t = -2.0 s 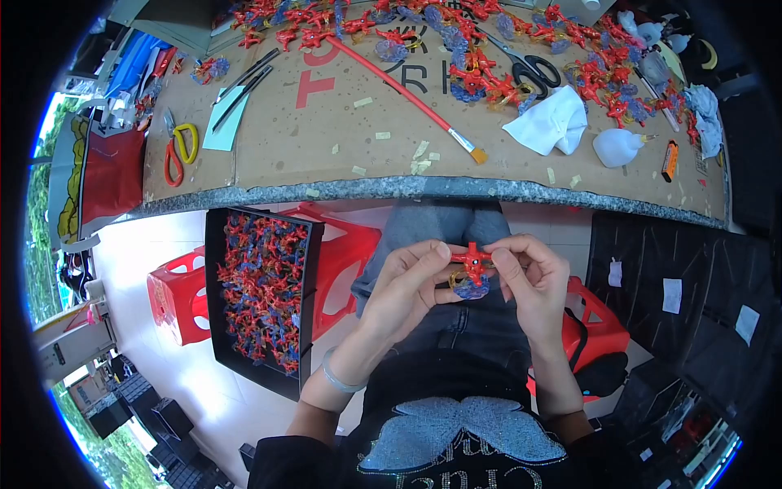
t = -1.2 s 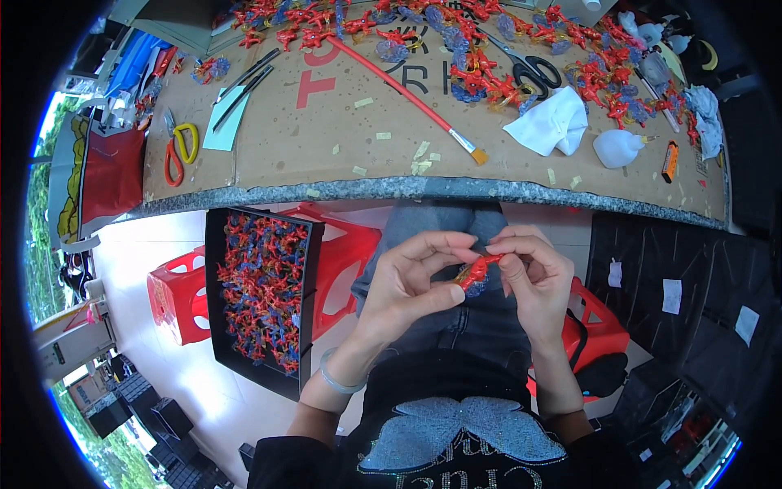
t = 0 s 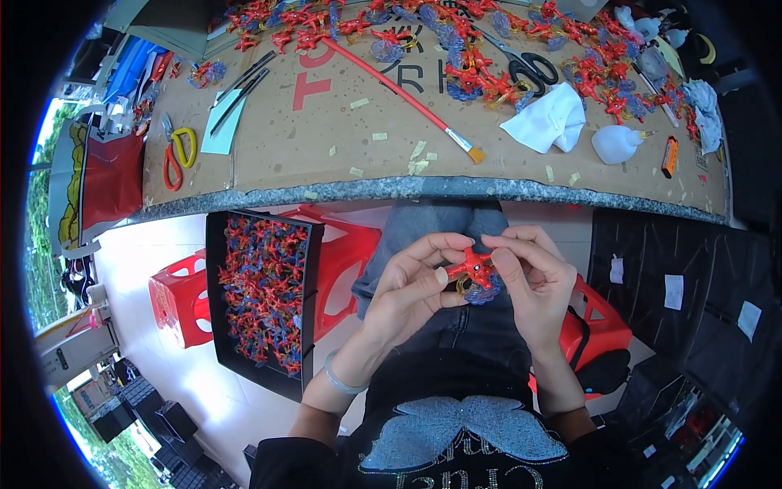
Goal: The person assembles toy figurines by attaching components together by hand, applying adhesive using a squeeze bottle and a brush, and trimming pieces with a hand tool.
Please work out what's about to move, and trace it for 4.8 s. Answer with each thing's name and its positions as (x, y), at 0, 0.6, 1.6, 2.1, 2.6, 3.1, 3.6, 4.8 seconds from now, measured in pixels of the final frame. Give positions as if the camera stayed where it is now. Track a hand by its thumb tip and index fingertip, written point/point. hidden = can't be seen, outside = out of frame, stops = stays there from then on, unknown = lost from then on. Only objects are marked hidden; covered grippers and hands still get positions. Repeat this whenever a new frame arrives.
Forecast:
red toy figurine with blue base: (475, 274) (472, 274) (460, 261) (472, 260) (467, 255) (432, 252) hidden hidden
left hand: (448, 272)/(466, 239) (433, 264)/(466, 236) (430, 255)/(442, 249) (439, 252)/(453, 217) (446, 262)/(454, 249) (405, 251)/(416, 245) (258, 280)/(262, 288) outside
right hand: (496, 253)/(491, 237) (489, 259)/(486, 238) (459, 294)/(483, 271) (503, 271)/(494, 263) (498, 262)/(479, 266) (470, 259)/(448, 269) (464, 241)/(450, 251) (456, 225)/(441, 231)

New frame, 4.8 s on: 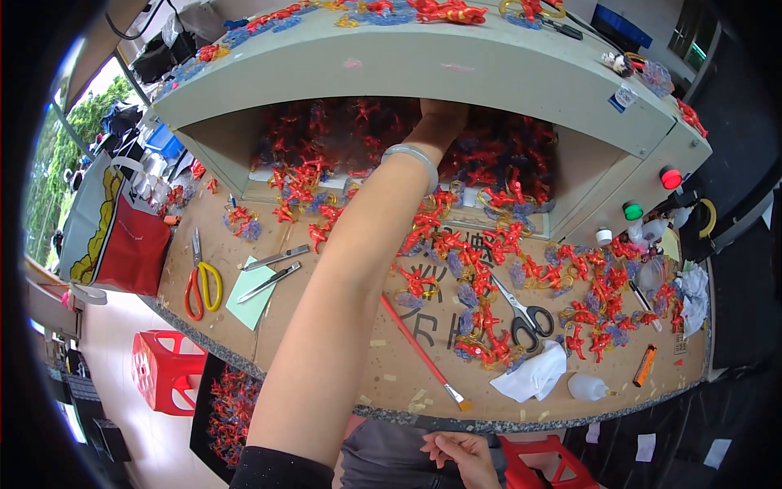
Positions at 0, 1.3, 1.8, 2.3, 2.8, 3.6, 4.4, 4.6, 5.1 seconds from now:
red toy figurine with blue base: hidden hidden hidden hidden (440, 412) (432, 459) (444, 472) (451, 470) (436, 455)
left hand: (464, 84)/(461, 71) (469, 89)/(460, 81) (457, 89)/(461, 77) (461, 90)/(454, 77) (463, 432)/(465, 397) (432, 467)/(437, 458) (427, 475)/(447, 463) (435, 472)/(455, 457) (441, 466)/(439, 432)
right hand: (441, 438)/(428, 438) (424, 449)/(412, 447) (409, 459)/(398, 458) (412, 447)/(405, 448) (487, 460)/(483, 443) (436, 477)/(448, 456) (465, 453)/(455, 452) (470, 452)/(457, 451) (472, 458)/(468, 444)

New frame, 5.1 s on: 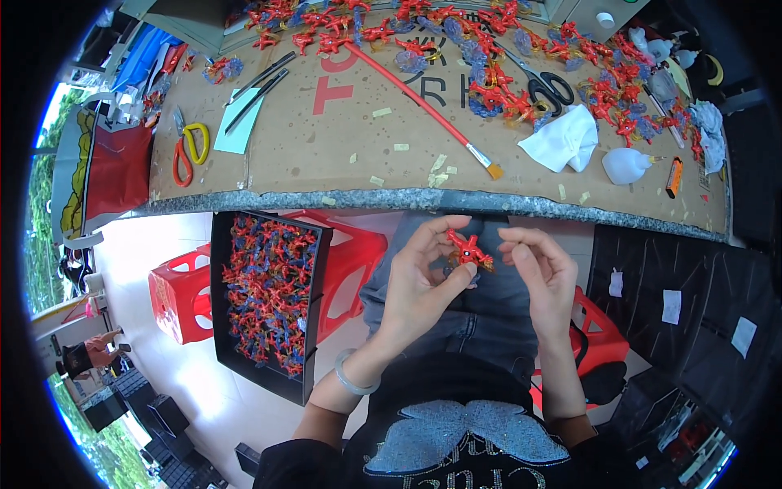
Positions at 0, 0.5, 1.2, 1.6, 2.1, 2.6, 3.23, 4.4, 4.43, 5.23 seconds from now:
red toy figurine with blue base: (468, 253) (469, 257) (474, 269) (487, 265) (485, 249) (476, 232) (468, 236) (466, 237) (466, 237) (464, 249)
white squeeze glue bottle: (626, 165) (626, 165) (626, 165) (626, 165) (628, 164) (543, 286) (550, 283) (547, 297) (547, 297) (623, 181)
left hand: (477, 269)/(467, 221) (473, 275)/(465, 232) (455, 256)/(471, 246) (466, 278)/(483, 234) (465, 268)/(474, 229) (465, 261)/(462, 222) (457, 272)/(451, 226) (462, 274)/(451, 222) (461, 274)/(451, 222) (452, 249)/(465, 225)
right hand: (513, 252)/(504, 232) (498, 260)/(496, 250) (501, 257)/(495, 248) (532, 243)/(533, 220) (616, 161)/(632, 144) (535, 303)/(539, 275) (535, 294)/(546, 260) (527, 310)/(548, 271) (527, 310)/(548, 270) (610, 182)/(622, 163)

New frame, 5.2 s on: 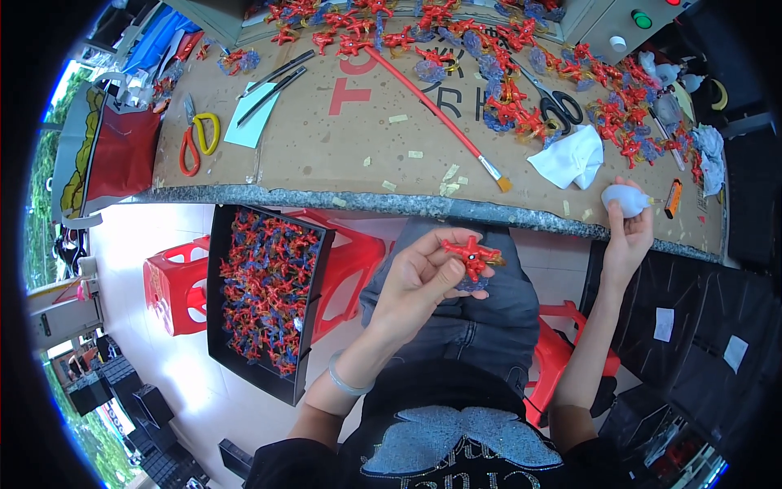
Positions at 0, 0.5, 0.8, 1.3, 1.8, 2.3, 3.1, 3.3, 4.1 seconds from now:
red toy figurine with blue base: (472, 258) (488, 306) (488, 310) (488, 310) (482, 285) stops
left hand: (461, 257)/(473, 234) (488, 311)/(485, 261) (491, 314)/(489, 259) (489, 313)/(483, 265) (479, 293)/(485, 265) (485, 291)/(487, 262) stops
right hand: (612, 201)/(625, 183) (520, 277)/(509, 261) (493, 288)/(489, 282) (496, 285)/(491, 281) (509, 279)/(504, 267) stops

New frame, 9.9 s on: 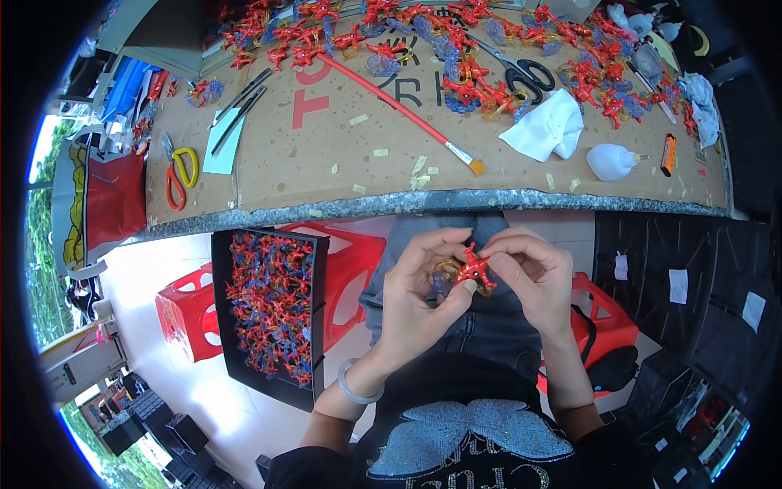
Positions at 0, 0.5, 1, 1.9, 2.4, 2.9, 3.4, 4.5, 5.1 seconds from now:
red toy figurine with blue base: (466, 271) (459, 271) (463, 269) (472, 285) (476, 280) (486, 280) (473, 295) (459, 274) (480, 265)
left hand: (471, 279)/(462, 230) (461, 280)/(450, 235) (467, 280)/(457, 236) (476, 301)/(499, 264) (484, 313)/(493, 252) (490, 316)/(505, 256) (470, 297)/(489, 262) (444, 260)/(445, 230) (453, 255)/(448, 259)
right hand: (492, 261)/(485, 251) (487, 258)/(478, 250) (488, 258)/(483, 251) (497, 271)/(492, 266) (494, 281)/(491, 275) (498, 282)/(499, 282) (501, 282)/(501, 280) (455, 295)/(459, 264) (471, 279)/(479, 257)

